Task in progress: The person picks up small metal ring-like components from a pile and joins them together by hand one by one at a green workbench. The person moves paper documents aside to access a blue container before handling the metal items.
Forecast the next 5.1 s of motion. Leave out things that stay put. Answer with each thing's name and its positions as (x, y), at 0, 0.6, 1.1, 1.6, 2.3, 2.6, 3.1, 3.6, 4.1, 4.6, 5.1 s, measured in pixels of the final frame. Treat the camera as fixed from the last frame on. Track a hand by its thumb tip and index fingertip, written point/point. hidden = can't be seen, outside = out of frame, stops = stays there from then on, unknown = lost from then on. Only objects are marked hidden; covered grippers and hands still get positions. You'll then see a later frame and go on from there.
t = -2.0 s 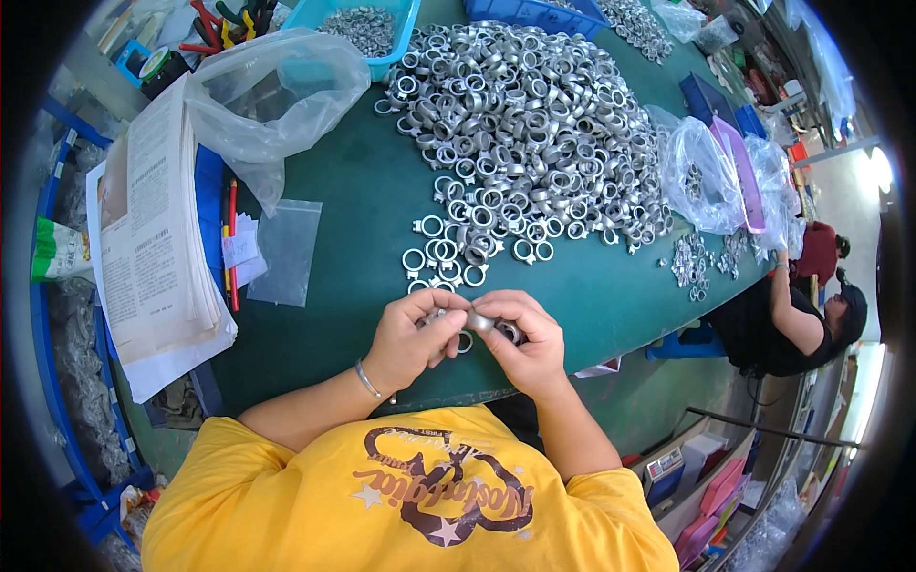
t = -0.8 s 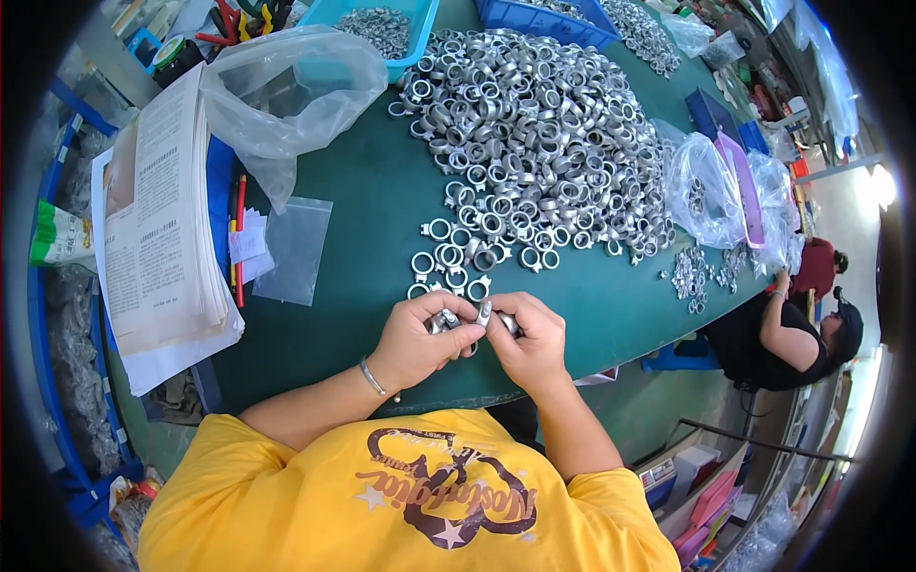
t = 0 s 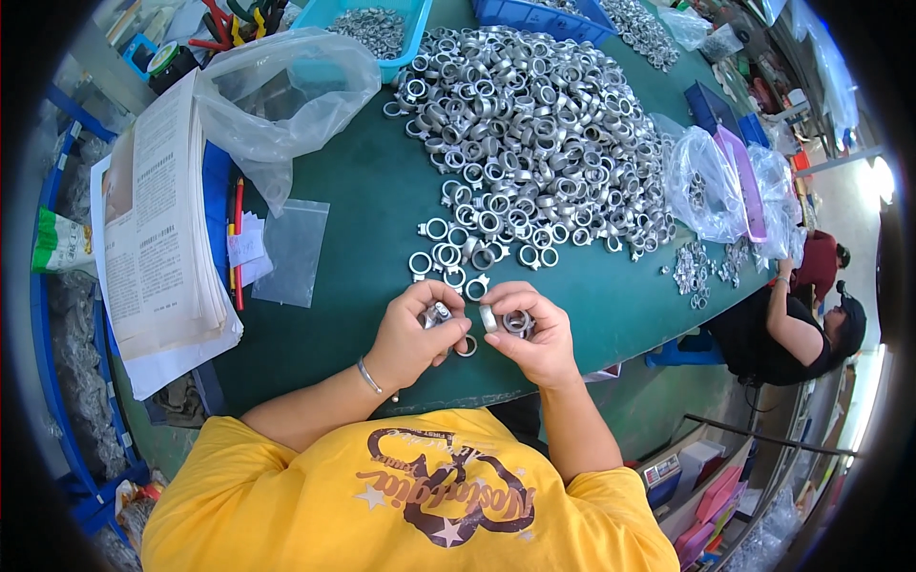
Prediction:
handful of metal rings: (435, 315) (432, 319) (443, 327) (444, 333) (443, 333) (436, 342) (441, 323) (448, 332) (446, 332) (442, 321) (606, 345)
silver metal ring: (488, 317) (481, 293) (483, 316) (487, 322) (480, 321) (448, 303) hidden hidden hidden hidden hidden
silver metal ring: (482, 257) (482, 257) (482, 257) (482, 257) (482, 257) (482, 258) (493, 304) (483, 320) (484, 320) hidden hidden
silver metal ring: (517, 323) (509, 296) (517, 321) (511, 333) (516, 335) (522, 262) (506, 329) (509, 322) (516, 318) hidden hidden
left hand: (466, 320)/(459, 304) (451, 302)/(450, 302) (478, 333)/(476, 326) (477, 339)/(476, 332) (468, 323)/(475, 315) (447, 311)/(464, 298) (473, 329)/(472, 324) (480, 337)/(475, 326) (472, 337)/(467, 321) (468, 341)/(466, 328) (438, 316)/(443, 314)
right hand: (486, 338)/(491, 311) (486, 294)/(494, 294) (488, 312)/(486, 301) (502, 306)/(488, 315) (485, 334)/(487, 311) (498, 257)/(507, 255) (488, 302)/(477, 301) (485, 314)/(479, 299) (489, 323)/(482, 305) (460, 308)/(425, 292) (632, 330)/(622, 313)

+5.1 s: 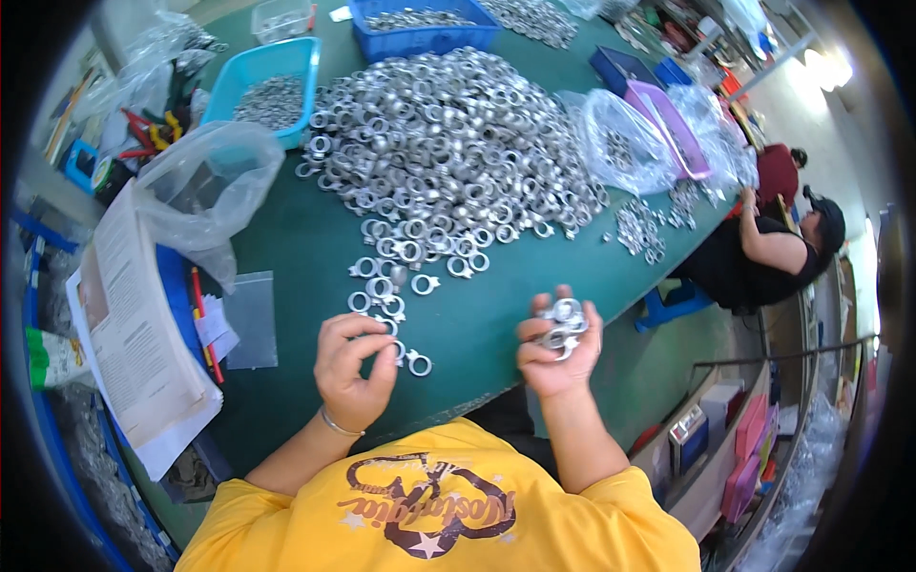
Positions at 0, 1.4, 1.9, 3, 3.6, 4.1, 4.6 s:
silver metal ring: hidden hidden (502, 287) (481, 341) (473, 354) hidden hidden
silver metal ring: hidden (496, 305) (496, 305) (496, 305) (496, 305) (496, 305) (455, 344)
left hand: (383, 345)/(385, 341) (450, 316)/(444, 289) (451, 348)/(446, 326) (455, 358)/(457, 344) (465, 367)/(464, 357) (444, 347)/(433, 330) (458, 362)/(455, 336)
right hand: (584, 304)/(567, 291) (590, 300)/(587, 300) (504, 298)/(501, 294) (482, 336)/(465, 334) (473, 344)/(466, 334) (523, 306)/(522, 296) (471, 335)/(471, 326)

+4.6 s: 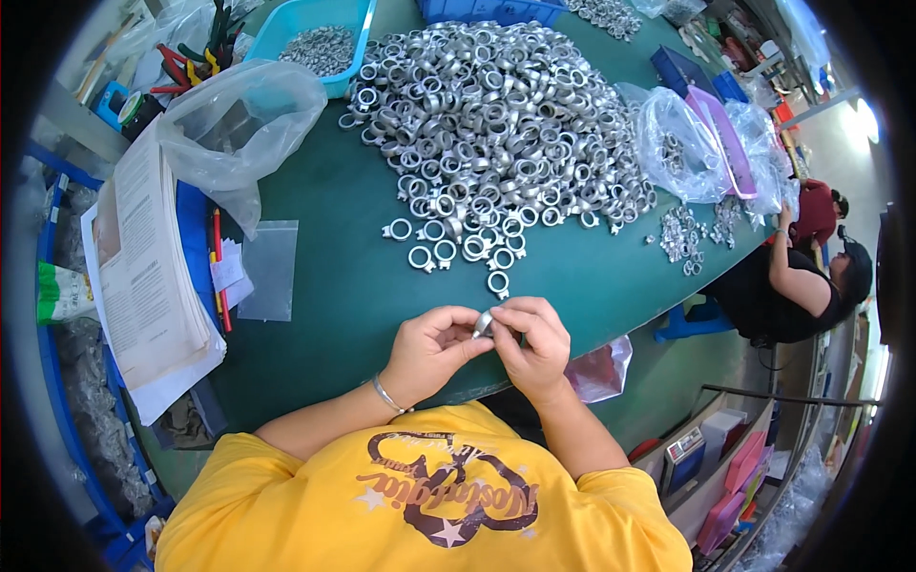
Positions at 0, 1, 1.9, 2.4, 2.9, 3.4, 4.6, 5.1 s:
silver metal ring: (482, 325) (487, 334) (454, 313) (441, 324) (439, 335) (440, 338) hidden hidden
silver metal ring: (498, 282) (498, 282) (497, 281) (477, 314) (482, 320) (484, 328) (444, 302) hidden
small bunch of metal rings: hidden hidden hidden hidden hidden hidden (431, 310) (444, 332)
left hand: (482, 344)/(482, 316) (479, 345)/(473, 323) (463, 315)/(458, 300) (481, 330)/(480, 303) (479, 338)/(476, 315) (486, 350)/(475, 330) (457, 314)/(440, 303) (479, 330)/(477, 327)
right hand: (500, 318)/(502, 308) (492, 340)/(498, 323) (509, 290)/(511, 292) (493, 313)/(494, 303) (490, 330)/(493, 315) (488, 331)/(481, 318) (506, 312)/(515, 311) (491, 325)/(488, 317)

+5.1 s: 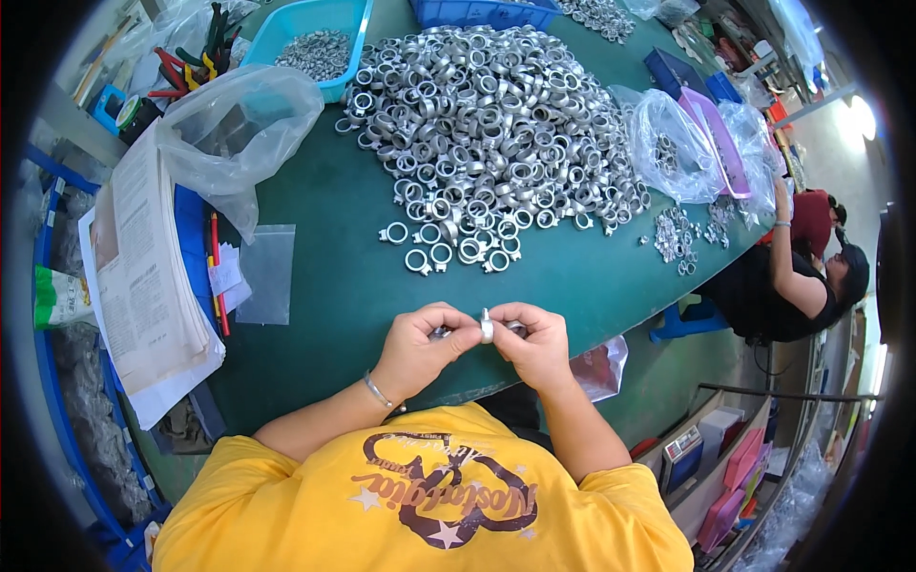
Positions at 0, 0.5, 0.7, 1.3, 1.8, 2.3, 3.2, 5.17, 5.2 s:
silver metal ring: (517, 329) (508, 340) (505, 344) hidden hidden hidden hidden hidden hidden
silver metal ring: (485, 327) (485, 328) (485, 332) (479, 327) (447, 319) hidden hidden hidden hidden
silver metal ring: (498, 260) (498, 260) (498, 260) (498, 260) (496, 264) (461, 310) (483, 318) hidden hidden
small bunch of metal rings: (441, 333) (441, 343) (444, 346) (437, 332) (435, 337) (434, 322) (443, 332) (465, 334) (464, 334)
left hand: (476, 332)/(473, 328) (480, 347)/(479, 336) (480, 348)/(479, 338) (470, 328)/(473, 318) (446, 303)/(453, 302) (468, 317)/(465, 311) (478, 332)/(476, 323) (472, 290)/(477, 300) (471, 290)/(476, 300)
right hand: (487, 326)/(484, 318) (503, 316)/(490, 312) (498, 327)/(481, 323) (487, 339)/(485, 327) (496, 281)/(501, 269) (474, 309)/(470, 303) (486, 316)/(478, 309) (489, 253)/(503, 251) (489, 252)/(502, 250)

